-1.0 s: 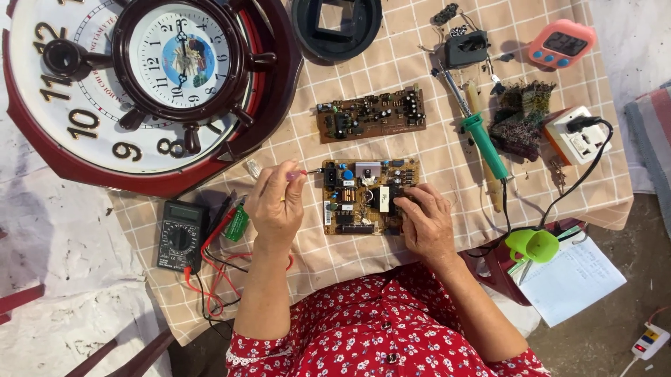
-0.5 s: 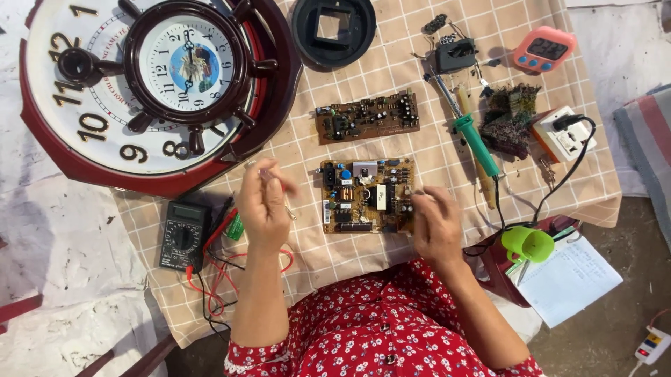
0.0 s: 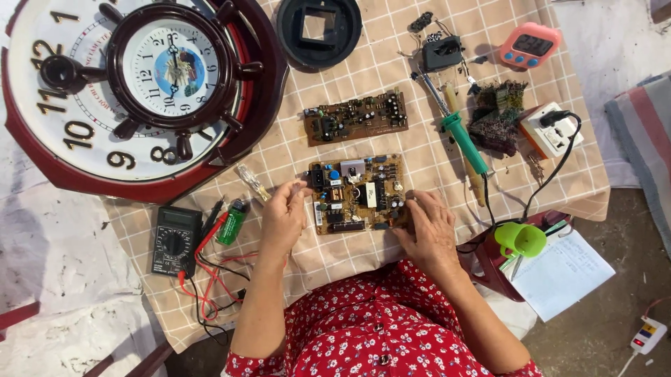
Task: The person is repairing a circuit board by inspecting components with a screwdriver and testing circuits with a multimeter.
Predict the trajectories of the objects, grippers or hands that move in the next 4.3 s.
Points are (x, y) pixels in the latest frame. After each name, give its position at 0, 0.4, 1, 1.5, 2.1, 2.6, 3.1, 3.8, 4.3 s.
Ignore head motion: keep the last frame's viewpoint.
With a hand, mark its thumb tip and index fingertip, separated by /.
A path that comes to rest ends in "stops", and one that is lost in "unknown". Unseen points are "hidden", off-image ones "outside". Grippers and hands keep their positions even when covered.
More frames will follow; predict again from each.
clear and red tester screwdriver: (297, 190) (300, 208) (310, 227) (311, 226) (377, 188) (428, 158) (407, 159) (388, 163) (388, 163)
black multimeter: (175, 242) (175, 242) (175, 242) (175, 242) (175, 242) (176, 239) (197, 241) (205, 230) (212, 231)
left hand: (299, 194)/(306, 184) (299, 206)/(312, 202) (311, 232)/(315, 221) (311, 233)/(317, 223) (321, 241)/(323, 226) (160, 252)/(137, 242) (205, 258)/(161, 240) (192, 228)/(179, 215) (203, 242)/(189, 237)
right hand: (393, 233)/(407, 202) (399, 219)/(405, 185) (428, 211)/(424, 202) (400, 226)/(400, 222) (345, 253)/(332, 235) (433, 175)/(434, 164) (433, 173)/(434, 154) (345, 223)/(333, 218) (266, 249)/(262, 246)

